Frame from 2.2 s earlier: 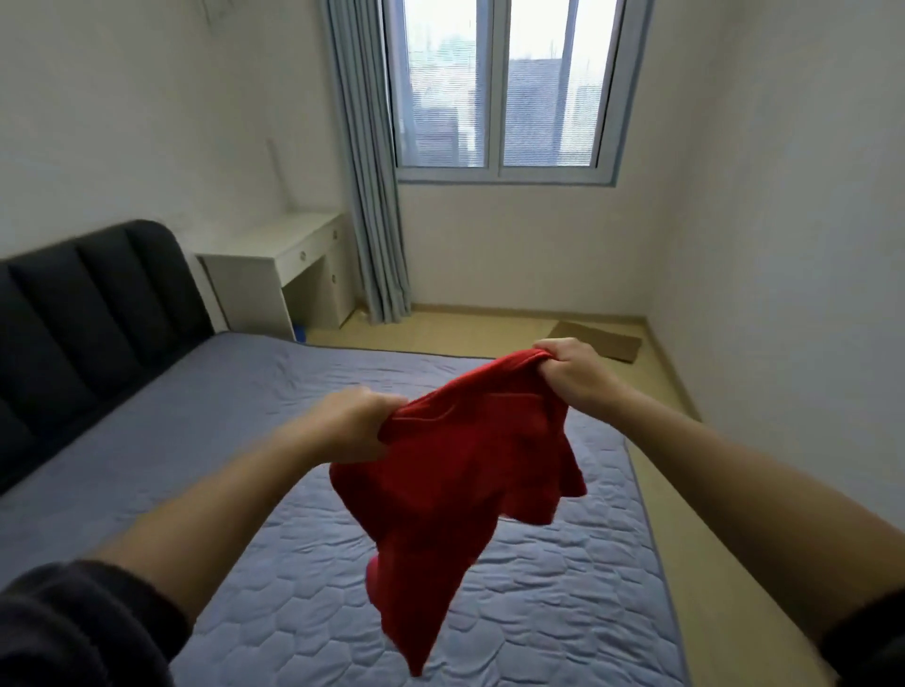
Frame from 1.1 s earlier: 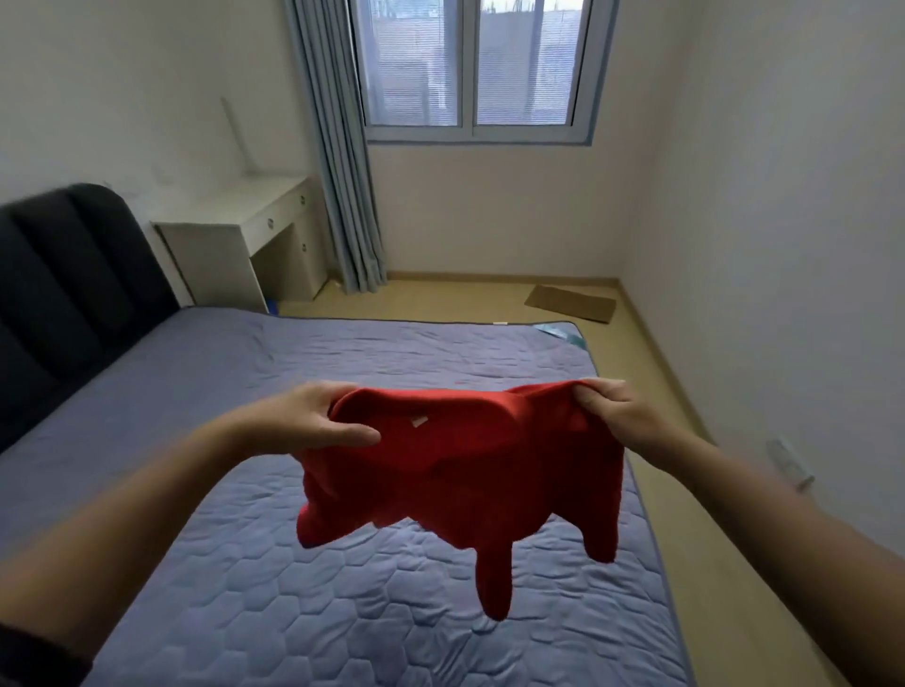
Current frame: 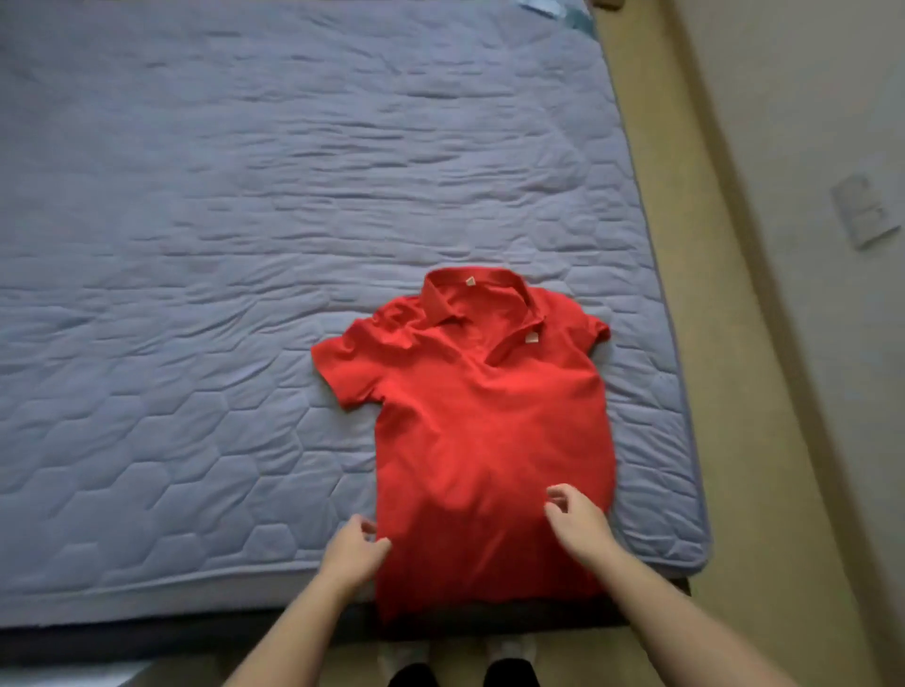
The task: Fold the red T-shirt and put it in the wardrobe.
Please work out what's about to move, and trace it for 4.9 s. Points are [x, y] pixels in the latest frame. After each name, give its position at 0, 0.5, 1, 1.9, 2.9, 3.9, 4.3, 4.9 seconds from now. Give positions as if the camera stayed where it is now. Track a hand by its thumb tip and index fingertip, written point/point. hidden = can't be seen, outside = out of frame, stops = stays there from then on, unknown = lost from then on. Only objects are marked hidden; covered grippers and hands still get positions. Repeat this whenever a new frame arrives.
red polo T-shirt: [484, 439] [485, 442] [479, 441] [477, 451] [487, 430] [478, 424] [486, 418] [467, 424]
left hand: [386, 544]/[376, 536] [373, 565]/[374, 563] [376, 601]/[357, 584] [379, 423]/[359, 424] [458, 381]/[442, 341] [430, 321]/[443, 300] [454, 301]/[453, 275] [349, 364]/[320, 339]
right hand: [547, 508]/[546, 496] [559, 572]/[561, 570] [577, 588]/[573, 580] [575, 433]/[587, 413] [577, 353]/[583, 322] [518, 316]/[505, 311] [501, 292]/[496, 281] [453, 355]/[452, 321]

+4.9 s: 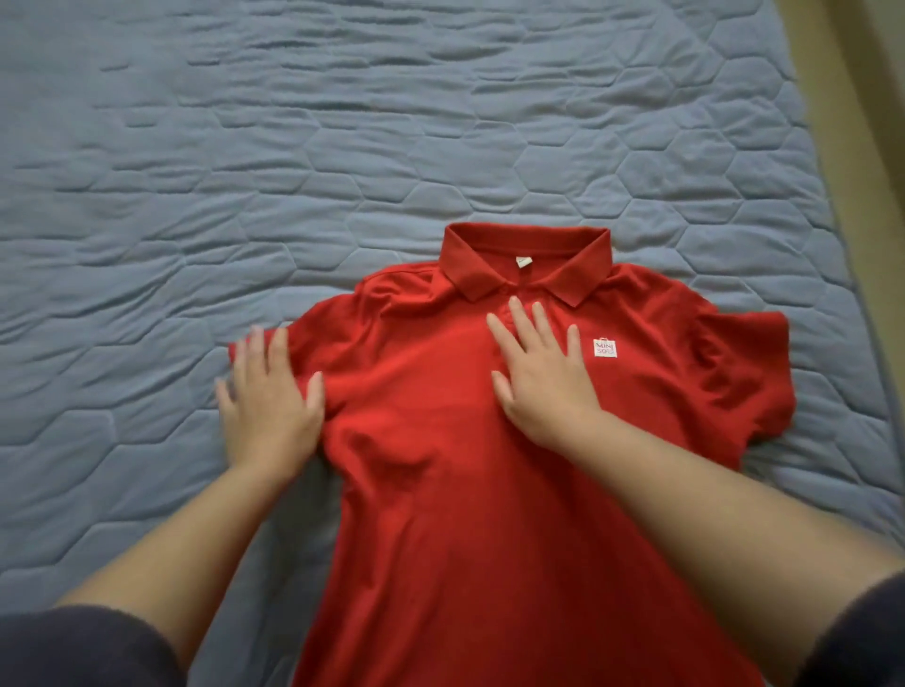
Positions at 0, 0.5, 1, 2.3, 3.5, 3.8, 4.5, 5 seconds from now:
red polo T-shirt: [509, 482] [527, 497] [555, 497] [563, 522] [530, 531] [535, 582] [575, 663] [511, 444]
left hand: [316, 376]/[271, 333] [440, 361]/[449, 355] [454, 472]/[435, 407] [456, 488]/[435, 409] outside outside [5, 537]/[80, 552] [339, 521]/[276, 509]
right hand: [492, 368]/[491, 310] [648, 362]/[665, 315] [738, 393]/[738, 386] [668, 408]/[667, 336] outside outside outside [684, 560]/[718, 550]

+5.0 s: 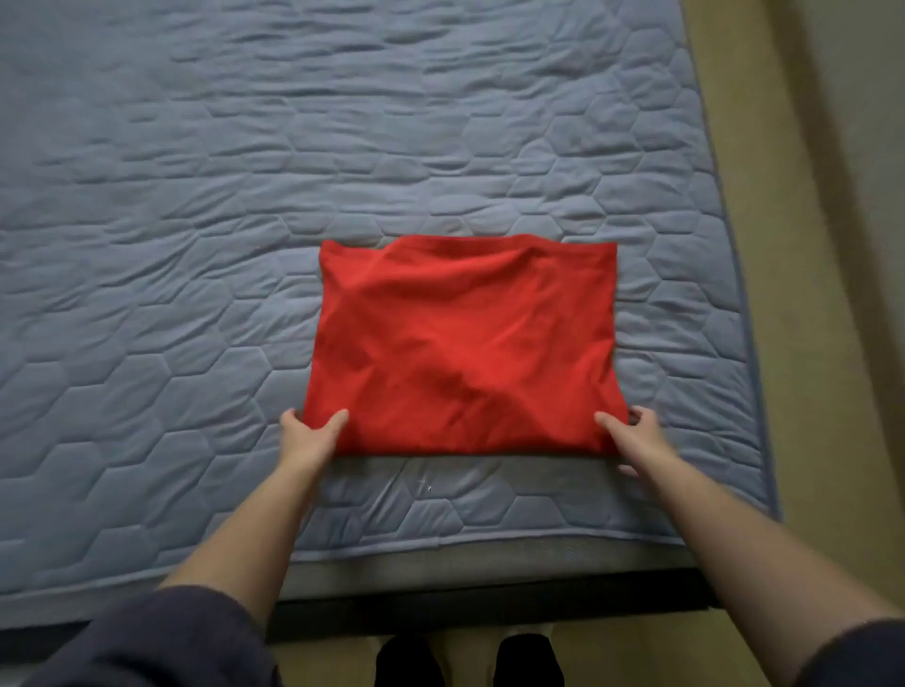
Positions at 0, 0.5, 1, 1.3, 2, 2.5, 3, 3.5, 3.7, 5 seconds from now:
red polo T-shirt: [467, 350] [460, 439] [458, 460] [457, 456] [453, 449] [456, 442] [447, 439] [434, 439] [426, 441] [420, 440]
left hand: [345, 412]/[298, 412] [302, 539]/[282, 545] [336, 370]/[326, 371] [288, 340]/[290, 344] [444, 392]/[431, 345] [427, 442]/[418, 394] [447, 551]/[447, 558] [466, 524]/[461, 513] [450, 519]/[445, 504] [329, 481]/[332, 479]
right hand: [590, 416]/[619, 412] [605, 540]/[612, 539] [581, 379]/[604, 373] [608, 346]/[612, 348] [454, 393]/[456, 349] [458, 400]/[456, 353] [473, 399]/[464, 355] [442, 355]/[455, 345] [442, 352]/[445, 347] [523, 506]/[522, 460]

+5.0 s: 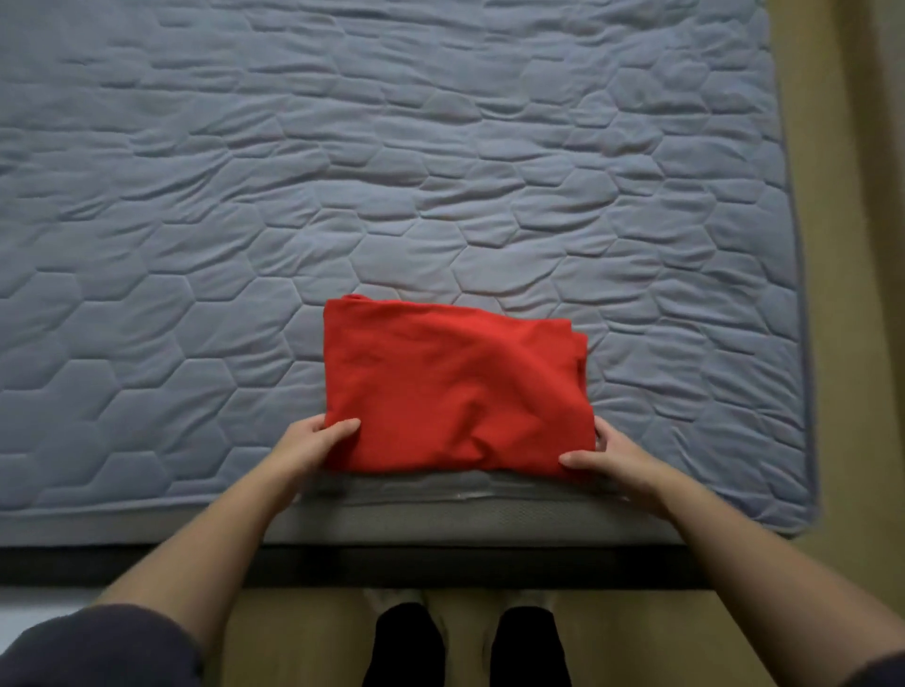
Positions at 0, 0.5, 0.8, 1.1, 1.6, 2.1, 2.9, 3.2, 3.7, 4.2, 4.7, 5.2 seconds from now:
red polo T-shirt: [455, 390] [461, 387] [455, 385] [455, 388] [454, 388] [475, 380] [458, 380] [454, 386] [461, 387] [457, 385] [435, 395] hidden
left hand: [358, 422]/[360, 420] [362, 418]/[359, 425] [360, 376]/[358, 385] [372, 360]/[366, 355] [366, 361]/[362, 351] [368, 330]/[369, 316] [359, 334]/[356, 357] [336, 341]/[325, 338] [407, 374]/[410, 326] [446, 453]/[448, 462] [370, 456]/[365, 445] unknown
right hand: [560, 465]/[558, 421] [577, 455]/[587, 453] [576, 419]/[580, 406] [558, 371]/[575, 378] [543, 358]/[540, 373] [574, 371]/[572, 359] [524, 373]/[545, 332] [500, 372]/[519, 326] [517, 410]/[519, 368] [470, 340]/[482, 291] [489, 316]/[476, 316] unknown

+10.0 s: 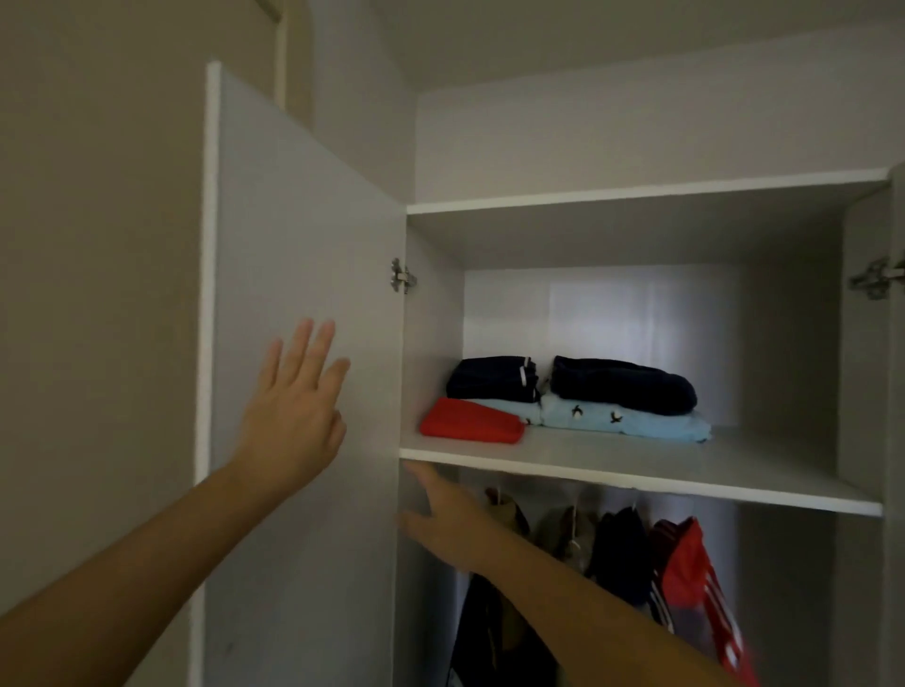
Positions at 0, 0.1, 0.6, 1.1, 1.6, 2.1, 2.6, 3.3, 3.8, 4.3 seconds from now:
white left wardrobe door: [318, 411] [318, 411] [288, 401] [392, 426] [514, 384] [493, 401] stops
white right wardrobe door: [896, 425] [896, 425] [896, 425] [896, 425] [896, 425] [896, 425] outside [813, 451] [738, 462] [730, 454]
left hand: [320, 435]/[326, 377] [276, 412]/[280, 341] [236, 389]/[240, 330] [486, 418]/[465, 325] [613, 398]/[606, 335] outside outside [756, 405]/[752, 366] [633, 388]/[621, 368] [622, 424]/[608, 361]
right hand: [390, 511]/[395, 460] [332, 529]/[357, 466] [190, 514]/[269, 435] [440, 529]/[446, 478] outside outside outside [779, 651]/[759, 645] [619, 573]/[621, 583] [621, 552]/[617, 555]

